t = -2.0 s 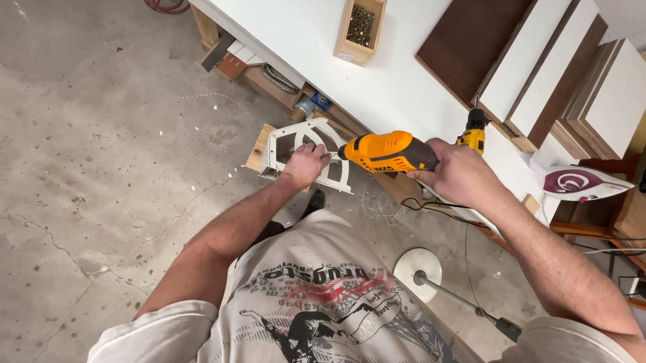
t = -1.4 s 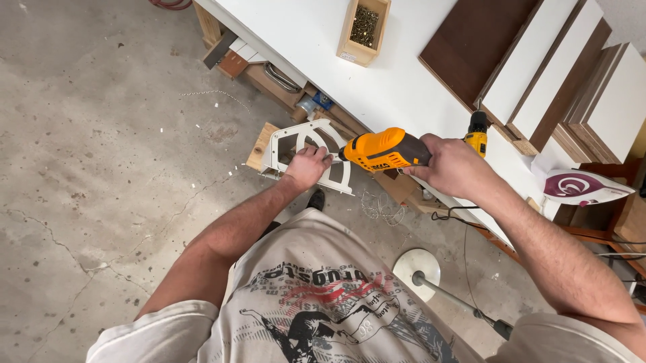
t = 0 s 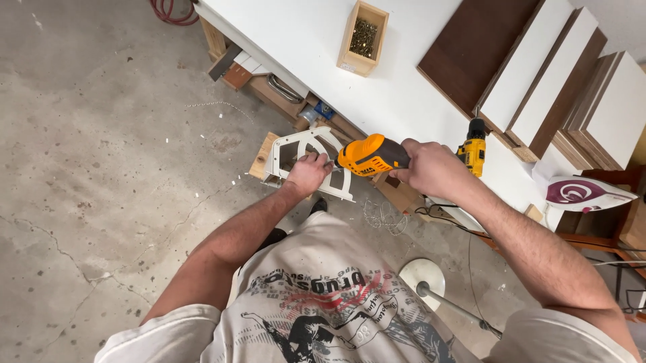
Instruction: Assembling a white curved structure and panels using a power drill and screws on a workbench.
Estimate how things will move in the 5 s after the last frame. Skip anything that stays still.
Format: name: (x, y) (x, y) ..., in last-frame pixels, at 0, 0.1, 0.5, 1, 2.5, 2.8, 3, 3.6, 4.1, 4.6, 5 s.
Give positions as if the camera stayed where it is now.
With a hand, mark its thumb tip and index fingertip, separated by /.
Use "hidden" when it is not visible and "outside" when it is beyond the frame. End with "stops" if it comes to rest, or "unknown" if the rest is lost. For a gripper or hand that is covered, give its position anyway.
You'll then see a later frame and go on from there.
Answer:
orange corded power drill: (371, 156) (373, 154) (464, 103) (416, 104) (408, 75) stops
right hand: (398, 177)/(405, 162) (400, 174)/(409, 159) (482, 134)/(481, 134) (423, 120)/(415, 124) (368, 47)/(369, 51) (361, 43)/(369, 51) (367, 43)/(371, 45) (342, 167)/(343, 165) (342, 168)/(347, 170) (338, 165)/(344, 169) (426, 163)/(439, 174)

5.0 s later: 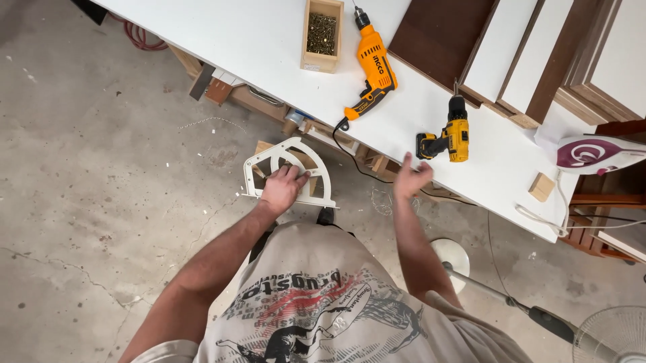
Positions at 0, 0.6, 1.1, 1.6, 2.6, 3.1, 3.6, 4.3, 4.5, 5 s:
yellow cordless drill: (455, 138) (406, 138) (347, 169) (341, 172) (331, 167) (330, 163) (328, 164) (370, 174) (435, 142) (458, 124)
left hand: (301, 179)/(307, 176) (302, 178)/(306, 177) (302, 179)/(306, 176) (302, 180)/(307, 176) (303, 179)/(307, 176) (302, 177)/(306, 175) (305, 181)/(307, 176) (302, 191)/(307, 176) (302, 182)/(305, 177) (290, 185)/(275, 166)
right hand: (406, 153)/(422, 162) (386, 150)/(392, 146) (339, 188)/(354, 183) (335, 191)/(352, 185) (331, 186)/(343, 176) (335, 180)/(346, 171) (334, 183)/(343, 172) (369, 190)/(374, 163) (412, 138)/(421, 135) (441, 117)/(443, 117)

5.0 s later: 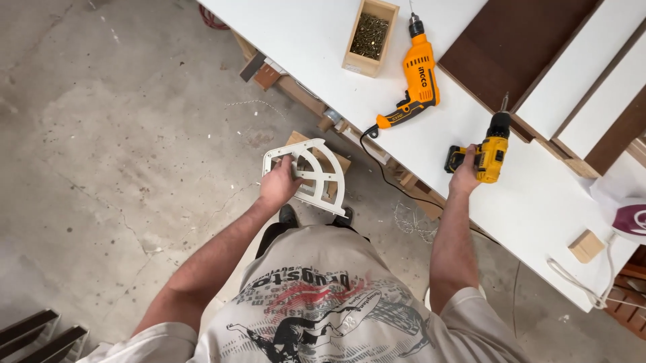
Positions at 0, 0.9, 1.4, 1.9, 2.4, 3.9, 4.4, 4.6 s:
orange corded power drill: (420, 74) (422, 74) (438, 99) (363, 174) (299, 186) (293, 189) (289, 192) (286, 192)
white curved plastic bracket: (306, 175) (305, 180) (302, 184) (302, 184) (301, 192) (304, 187) stops
left hand: (303, 184)/(292, 162) (298, 179)/(298, 175) (287, 141)/(284, 128) (306, 180)/(316, 154) (293, 200)/(300, 187) (287, 203)/(294, 180) stops
right hand: (473, 145)/(476, 145) (415, 88)/(411, 102) (438, 129)/(427, 142) (391, 208)/(414, 201) (315, 207)/(337, 203) (312, 216)/(333, 205) (309, 216)/(326, 206) (305, 216)/(322, 208)

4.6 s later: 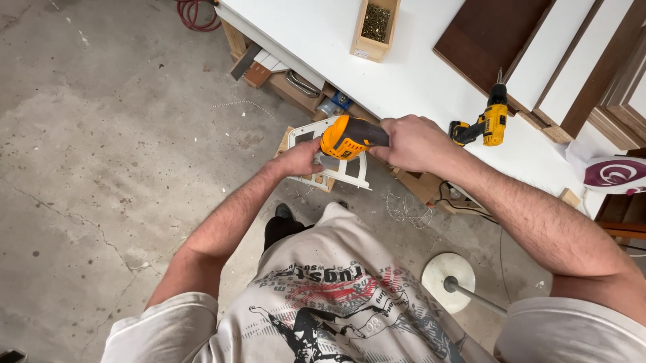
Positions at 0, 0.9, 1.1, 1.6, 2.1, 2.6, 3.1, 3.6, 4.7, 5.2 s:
orange corded power drill: (350, 137) (452, 93) (439, 96) (433, 76) (427, 65) stops
yellow cordless drill: (493, 122) (493, 122) (493, 122) (493, 122) (493, 122) (493, 122) (493, 115) (485, 118) (419, 141) (399, 136)
small brass screw: hidden hidden hidden hidden hidden hidden hidden hidden (342, 99) (328, 143)
left hand: (323, 172)/(325, 148) (327, 159)/(329, 156) (328, 158)/(328, 158) (333, 152)/(327, 153) (375, 37)/(373, 39) (371, 32)/(369, 37) (372, 28)/(368, 32) (389, 7)/(389, 1) (338, 96)/(336, 90) (323, 142)/(323, 135)
right hand: (376, 154)/(388, 148) (473, 119)/(466, 127) (450, 120)/(442, 125) (439, 90)/(432, 94) (439, 78)/(424, 95) (453, 143)/(451, 145) (475, 108)/(475, 106) (462, 112)/(458, 126) (388, 146)/(393, 160) (379, 152)/(387, 149)

